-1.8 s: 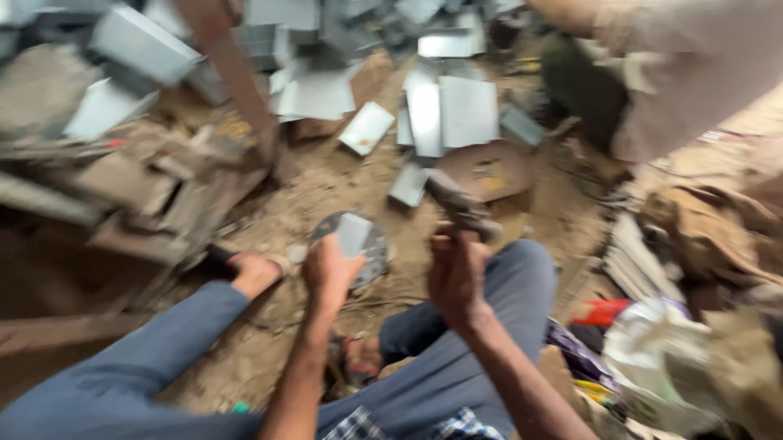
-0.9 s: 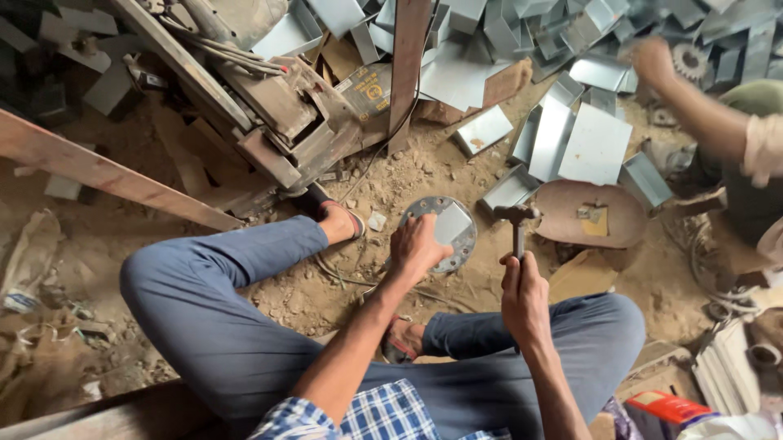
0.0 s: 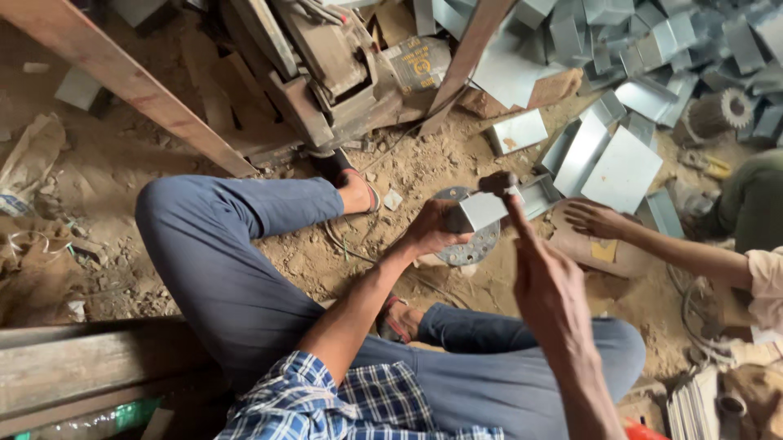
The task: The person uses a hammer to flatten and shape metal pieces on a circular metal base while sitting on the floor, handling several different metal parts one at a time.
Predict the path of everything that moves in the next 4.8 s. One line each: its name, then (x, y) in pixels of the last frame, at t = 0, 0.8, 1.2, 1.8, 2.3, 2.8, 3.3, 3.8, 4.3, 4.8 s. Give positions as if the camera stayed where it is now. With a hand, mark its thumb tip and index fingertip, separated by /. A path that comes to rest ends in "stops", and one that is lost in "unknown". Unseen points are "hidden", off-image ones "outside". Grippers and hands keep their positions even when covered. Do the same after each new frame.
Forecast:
ball-peen hammer: (505, 196) (564, 219) (610, 226) (570, 243) (549, 230) (609, 246) (579, 215) (572, 238) (599, 251) (556, 238)
left hand: (472, 236)/(471, 219) (472, 229)/(465, 183) (474, 225)/(472, 183) (472, 221)/(468, 186) (470, 221)/(468, 186) (470, 221)/(467, 186) (472, 225)/(452, 163) (470, 227)/(452, 170) (472, 228)/(454, 173) (472, 230)/(456, 180)
right hand: (517, 252)/(522, 197) (558, 261)/(584, 218) (579, 260)/(619, 232) (567, 262)/(610, 238) (529, 262)/(563, 232) (563, 262)/(619, 250) (559, 251)/(598, 224) (557, 266)/(600, 248) (543, 262)/(560, 246) (533, 259)/(531, 256)

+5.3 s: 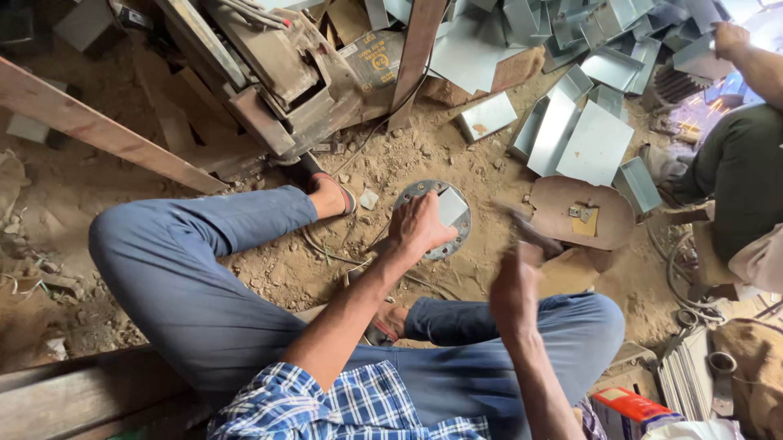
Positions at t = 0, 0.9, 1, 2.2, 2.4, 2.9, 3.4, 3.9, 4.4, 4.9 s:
ball-peen hammer: (526, 238) (651, 272) (479, 216) (498, 198) (542, 207) (522, 218) (508, 199) (537, 181) (538, 199) (483, 205)
open rectangular sheet-metal box: (445, 210) (446, 211) (445, 210) (445, 215) (434, 228) (443, 172) stops
left hand: (445, 229)/(432, 207) (449, 229)/(432, 207) (449, 228)/(433, 206) (459, 228)/(436, 197) (458, 224)/(439, 200) (460, 201)/(446, 209) (462, 198)/(450, 204) (462, 200)/(453, 205) (462, 203)/(449, 210) (466, 201)/(449, 210)
right hand: (505, 252)/(509, 250) (558, 249)/(552, 249) (492, 242)/(497, 244) (491, 231)/(489, 232) (531, 241)/(523, 238) (525, 254)/(534, 213) (511, 242)/(521, 197) (523, 241)/(538, 198) (519, 242)/(537, 201) (491, 250)/(495, 209)

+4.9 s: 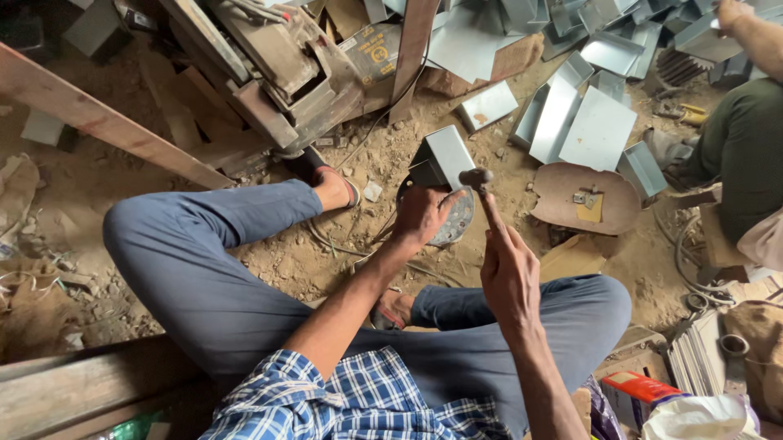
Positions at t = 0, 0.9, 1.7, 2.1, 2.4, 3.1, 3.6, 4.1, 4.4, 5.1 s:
ball-peen hammer: (481, 191) (549, 222) (549, 198) (535, 194) (527, 198) (428, 181) (431, 181) (453, 186) (488, 179) (475, 196)
open rectangular sheet-metal box: (442, 161) (443, 183) (465, 225) (454, 246) (417, 217) (409, 227) (415, 227) (417, 223) (418, 222) (411, 241)
left hand: (465, 190)/(449, 199) (455, 186)/(434, 199) (479, 248)/(454, 245) (424, 223)/(453, 237) (421, 220)/(412, 191) (415, 222)/(394, 204) (421, 220)/(402, 205) (424, 219)/(404, 202) (423, 218)/(404, 202) (398, 213)/(426, 227)
right hand: (490, 236)/(493, 194) (531, 254)/(542, 229) (492, 224)/(521, 220) (505, 225)/(510, 222) (520, 230)/(523, 216) (443, 218)/(433, 178) (446, 220)/(439, 179) (457, 223)/(460, 186) (475, 218)/(493, 184) (493, 223)/(499, 213)

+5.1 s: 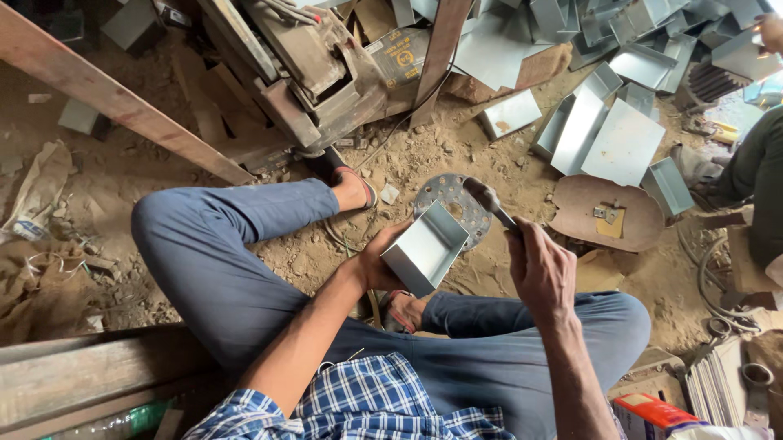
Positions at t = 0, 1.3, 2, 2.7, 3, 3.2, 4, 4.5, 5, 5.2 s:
ball-peen hammer: (493, 207) (573, 204) (566, 176) (539, 218) (535, 235) (518, 231) (508, 233) (504, 223) (526, 222) (547, 212)
open rectangular sheet-metal box: (425, 248) (424, 229) (453, 195) (457, 193) (457, 180) (447, 192) (447, 197) stops
left hand: (414, 219)/(441, 234) (428, 226)/(412, 203) (455, 228)/(440, 161) (459, 225)/(434, 159) (469, 215)/(427, 158) (465, 222)/(429, 169) (466, 231)/(437, 176) (466, 232)/(443, 178) (465, 233)/(436, 177) (464, 234)/(437, 177)
right hand: (510, 235)/(516, 226) (548, 230)/(541, 232) (554, 226)/(578, 185) (531, 250)/(549, 216) (529, 278)/(546, 243) (520, 275)/(529, 235) (513, 282)/(519, 238) (507, 265)/(511, 224) (521, 261)/(537, 227) (538, 254)/(556, 221)

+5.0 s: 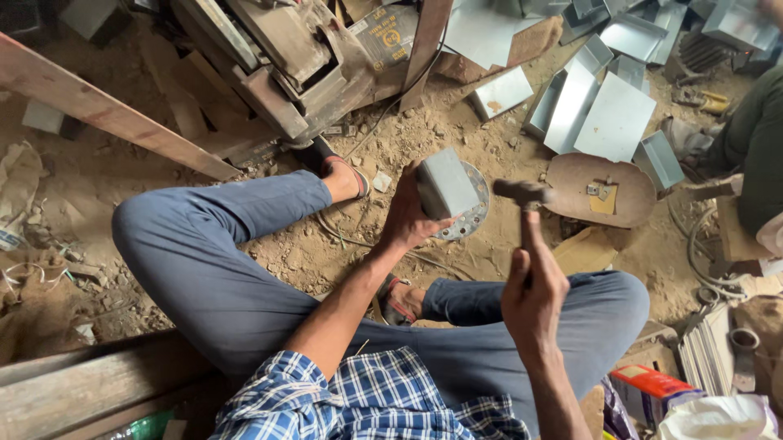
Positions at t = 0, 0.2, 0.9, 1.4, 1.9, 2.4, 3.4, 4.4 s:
ball-peen hammer: (525, 205) (547, 194) (535, 142) (517, 205) (527, 166) (461, 142) (498, 153) (492, 196)
open rectangular sheet-metal box: (445, 185) (446, 186) (450, 184) (455, 183) (431, 204) (435, 203) (436, 202) (433, 171)
left hand: (462, 219)/(430, 162) (461, 220)/(431, 162) (463, 221)/(434, 160) (464, 223)/(442, 166) (437, 198)/(419, 174) (439, 195)/(428, 173) (440, 192)/(434, 178) (441, 211)/(407, 153)
right hand: (521, 245)/(537, 210) (540, 238)/(557, 203) (532, 201)/(547, 154) (516, 245)/(531, 207) (530, 215)/(539, 175) (478, 185)/(473, 143) (500, 198)/(511, 160) (494, 231)/(501, 195)

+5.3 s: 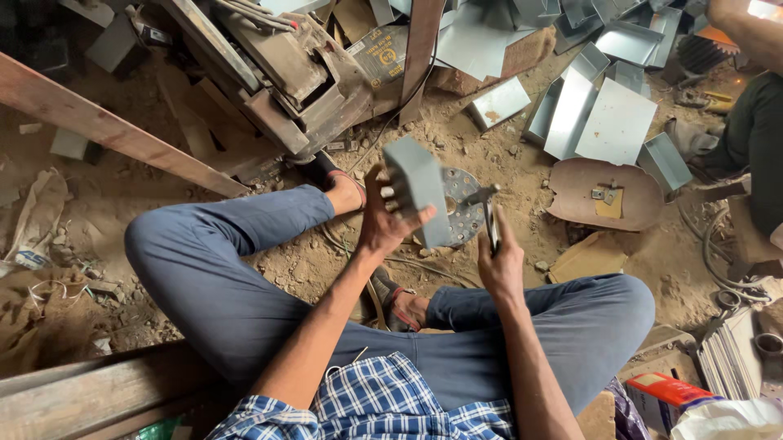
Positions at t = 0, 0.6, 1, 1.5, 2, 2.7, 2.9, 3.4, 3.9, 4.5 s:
ball-peen hammer: (486, 210) (500, 201) (500, 184) (466, 218) (466, 222) (528, 181) (530, 175) (650, 179) (599, 187) (566, 170)
open rectangular sheet-metal box: (416, 189) (440, 218) (438, 217) (441, 189) (448, 184) (459, 199) (458, 200) (455, 212) (464, 208) (442, 214)
left hand: (433, 218)/(392, 167) (404, 188)/(440, 218) (403, 190)/(444, 219) (434, 181)/(424, 175) (431, 182)/(422, 163) (431, 191)/(446, 169) (470, 252)/(443, 172) (459, 249)/(441, 177) (460, 252)/(448, 171) (438, 246)/(451, 183)
right hand: (484, 233)/(502, 204) (491, 228)/(487, 224) (469, 226)/(482, 212) (483, 247)/(487, 245) (486, 242)/(498, 242) (485, 221)/(512, 230) (479, 218)/(509, 225) (600, 214)/(585, 223) (578, 227)/(567, 220) (554, 216)/(572, 191)

